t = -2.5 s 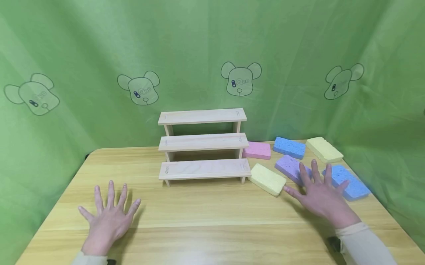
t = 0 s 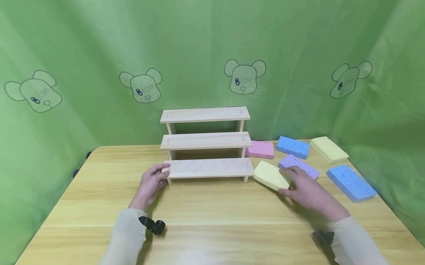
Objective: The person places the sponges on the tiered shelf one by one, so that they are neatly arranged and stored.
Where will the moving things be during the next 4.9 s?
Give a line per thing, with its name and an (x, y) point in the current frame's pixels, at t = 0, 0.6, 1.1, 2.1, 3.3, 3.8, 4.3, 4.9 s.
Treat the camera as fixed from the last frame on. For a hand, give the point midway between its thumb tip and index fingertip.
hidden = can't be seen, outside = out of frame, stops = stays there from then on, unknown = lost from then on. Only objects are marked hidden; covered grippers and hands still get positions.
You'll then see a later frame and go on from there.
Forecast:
yellow sponge: (272, 176) (275, 171) (274, 168) (262, 155) (243, 145) (233, 138) (224, 134) (216, 129)
right hand: (288, 178) (293, 175) (292, 170) (281, 157) (262, 146) (251, 138) (243, 134) (235, 129)

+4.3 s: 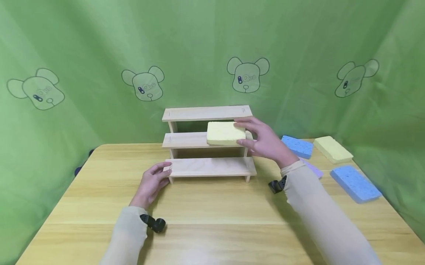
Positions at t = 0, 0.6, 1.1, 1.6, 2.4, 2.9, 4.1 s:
yellow sponge: (226, 133) (218, 128) (209, 122) (203, 116) (202, 111) (199, 111) (196, 111)
right hand: (245, 133) (237, 128) (228, 122) (222, 116) (220, 111) (217, 110) (224, 115)

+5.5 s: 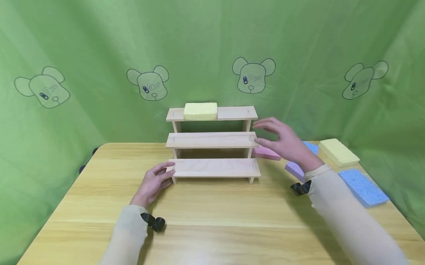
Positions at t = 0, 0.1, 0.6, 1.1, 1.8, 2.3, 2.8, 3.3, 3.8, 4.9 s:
purple sponge: (297, 171) (297, 171) (297, 171) (297, 171) (297, 171) (297, 171) (297, 171) (305, 172) (304, 173) (304, 165)
right hand: (264, 134) (266, 136) (282, 143) (296, 152) (311, 161) (320, 169) (323, 173) (322, 176) (322, 175) (325, 169)

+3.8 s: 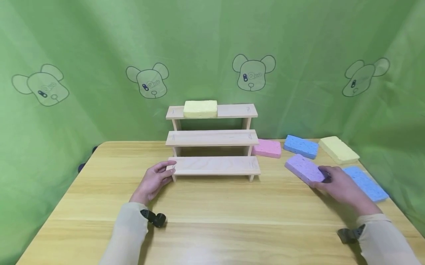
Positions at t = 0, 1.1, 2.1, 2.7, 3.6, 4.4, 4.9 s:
purple sponge: (305, 169) (306, 162) (299, 151) (294, 144) (289, 137) (284, 129) (276, 125)
right hand: (322, 173) (325, 167) (322, 155) (316, 148) (311, 141) (307, 133) (299, 129)

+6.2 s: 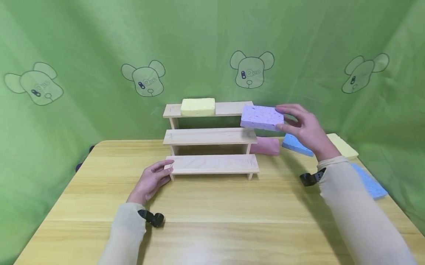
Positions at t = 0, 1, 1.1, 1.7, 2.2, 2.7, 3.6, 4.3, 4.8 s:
purple sponge: (262, 118) (248, 112) (248, 110) (244, 109) (241, 107) (238, 106) stops
right hand: (285, 117) (271, 111) (271, 110) (267, 108) (264, 106) (261, 104) (258, 102) (266, 101) (279, 109)

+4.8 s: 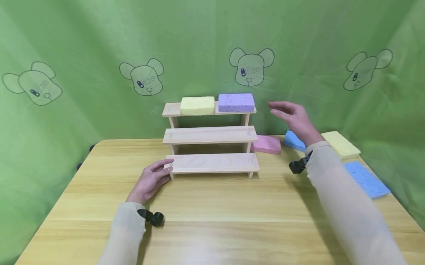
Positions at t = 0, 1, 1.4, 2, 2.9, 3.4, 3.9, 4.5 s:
pink sponge: (266, 144) (266, 144) (266, 144) (266, 144) (266, 144) (265, 144) (267, 144) (276, 141)
right hand: (279, 107) (292, 131) (291, 137) (286, 142) (281, 143) (281, 145) (282, 144) (293, 142)

